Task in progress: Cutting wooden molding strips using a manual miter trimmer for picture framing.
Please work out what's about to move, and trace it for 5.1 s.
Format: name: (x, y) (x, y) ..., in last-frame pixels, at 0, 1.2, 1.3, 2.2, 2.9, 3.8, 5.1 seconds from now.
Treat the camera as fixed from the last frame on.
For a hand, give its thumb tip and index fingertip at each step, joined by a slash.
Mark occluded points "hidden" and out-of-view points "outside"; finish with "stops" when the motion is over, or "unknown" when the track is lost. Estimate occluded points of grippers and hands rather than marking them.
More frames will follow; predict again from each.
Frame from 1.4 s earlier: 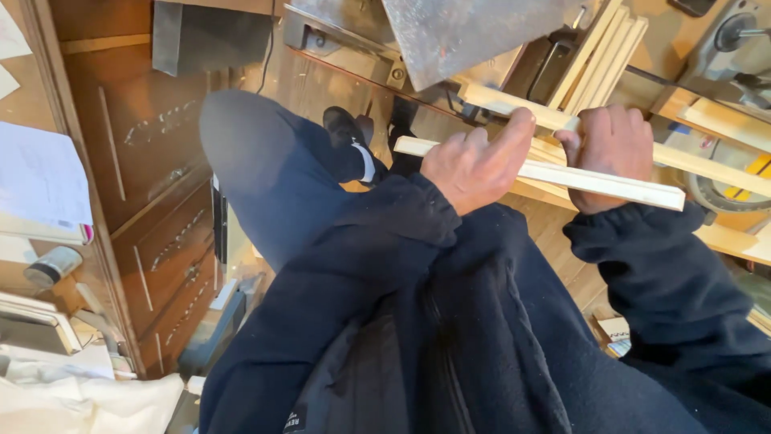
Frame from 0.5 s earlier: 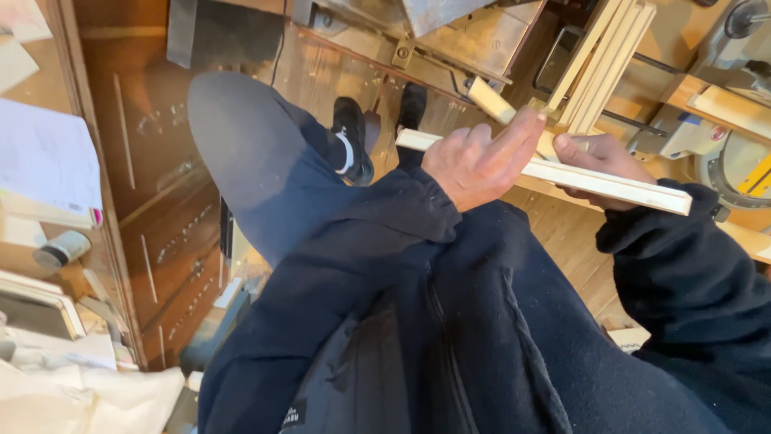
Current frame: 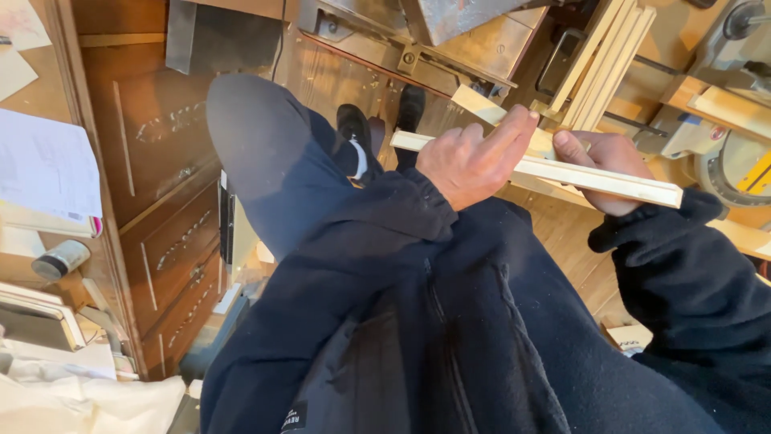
short wooden molding strip: (537, 168) outside outside outside outside outside outside
long wooden molding strip: (632, 183) (425, 105) (426, 108) (380, 108) (363, 138) (377, 133) (388, 123)
left hand: (505, 136)/(522, 110) outside outside outside outside outside outside
right hand: (559, 132)/(560, 169) (405, 115)/(419, 121) (401, 109)/(419, 117) (360, 96)/(377, 117) (341, 61)/(362, 86) (356, 39)/(370, 82) (360, 47)/(370, 78)

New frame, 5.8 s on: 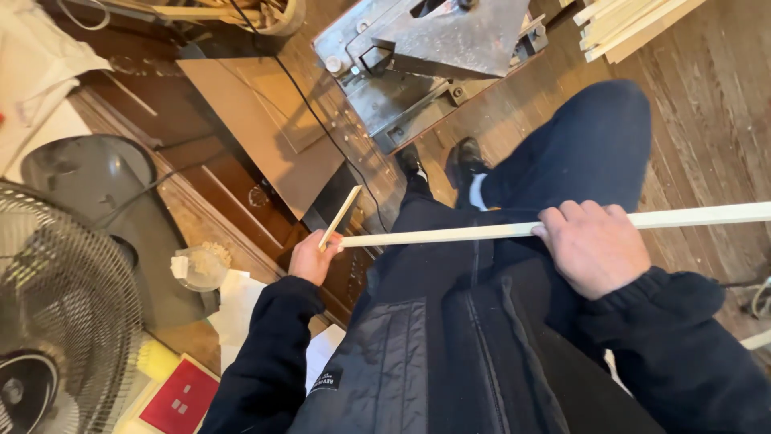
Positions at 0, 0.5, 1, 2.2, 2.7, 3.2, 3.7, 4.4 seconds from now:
short wooden molding strip: (340, 217) (344, 214) (354, 188) (427, 223) (422, 231) (449, 193) hidden hidden
long wooden molding strip: (554, 225) (554, 148) (585, 80) (549, 77) (545, 78) (547, 75) (559, 78) (588, 57)
left hand: (339, 247)/(335, 242) (348, 233)/(346, 229) (371, 211)/(364, 210) (429, 236)/(441, 219) (458, 266)/(439, 238) (418, 244)/(418, 229) (415, 173)/(420, 152) (407, 178)/(412, 155)
right hand: (537, 233)/(555, 229) (578, 149)/(575, 130) (571, 79)/(565, 65) (562, 68)/(549, 47) (559, 61)/(544, 42) (558, 55)/(543, 37) (560, 61)/(551, 45) (533, 97)/(518, 87)

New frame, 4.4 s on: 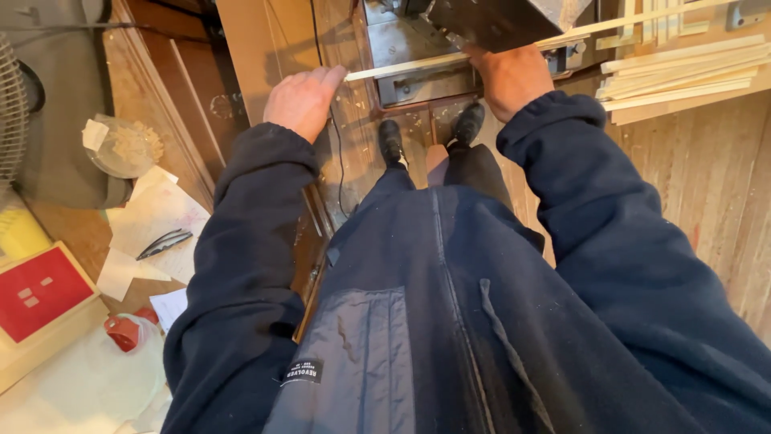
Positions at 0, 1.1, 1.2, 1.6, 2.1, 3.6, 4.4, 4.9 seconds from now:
short wooden molding strip: hidden (281, 142) (289, 131) (298, 112) (303, 107) (311, 171) (302, 116) (303, 115)
long wooden molding strip: (536, 45) (463, 66) (450, 66) (433, 77) (440, 71) (463, 73) (431, 74) (435, 76)
left hand: (323, 92)/(338, 69) (268, 113)/(255, 96) (271, 107)/(252, 87) (280, 99)/(272, 87) (283, 96)/(277, 83) (312, 150)/(298, 129) (289, 98)/(280, 89) (294, 97)/(285, 89)
right hand: (476, 63)/(467, 47) (433, 78)/(424, 69) (433, 80)/(422, 71) (425, 86)/(417, 77) (424, 86)/(413, 73) (437, 85)/(430, 73) (440, 82)/(433, 75) (443, 84)/(436, 78)

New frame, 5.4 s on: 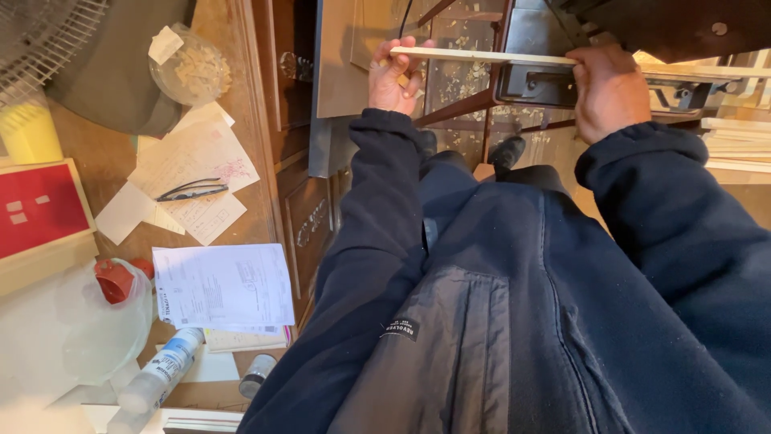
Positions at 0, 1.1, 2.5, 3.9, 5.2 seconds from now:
short wooden molding strip: (402, 80) (510, 124) (558, 48) (570, 49) (566, 46)
long wooden molding strip: (578, 61) (658, 45) (649, 60) (679, 46) (659, 54)
left hand: (401, 58)/(393, 46) (509, 136)/(510, 110) (546, 52)/(550, 43) (545, 50)/(563, 37) (545, 45)/(565, 33)
right hand: (582, 70)/(576, 62) (592, 58)/(589, 38) (600, 65)/(600, 34) (716, 75)/(736, 50) (708, 76)/(712, 67)

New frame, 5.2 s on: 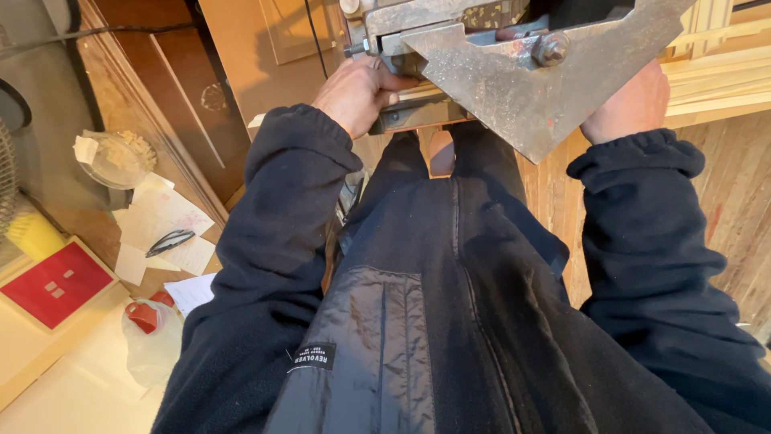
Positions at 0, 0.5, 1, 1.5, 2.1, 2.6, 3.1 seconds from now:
short wooden molding strip: (416, 92) (429, 90) (427, 82) (432, 87) (435, 84) (430, 84) (427, 85)
long wooden molding strip: (518, 75) (517, 73) (519, 68) (534, 72) (547, 67) (552, 65) (540, 66)
right hand: (584, 78)/(589, 64) (583, 75)/(587, 55) (578, 80)/(584, 58) (581, 85)/(591, 70) (578, 77)/(583, 60) (575, 81)/(584, 61) (568, 88)/(584, 56)

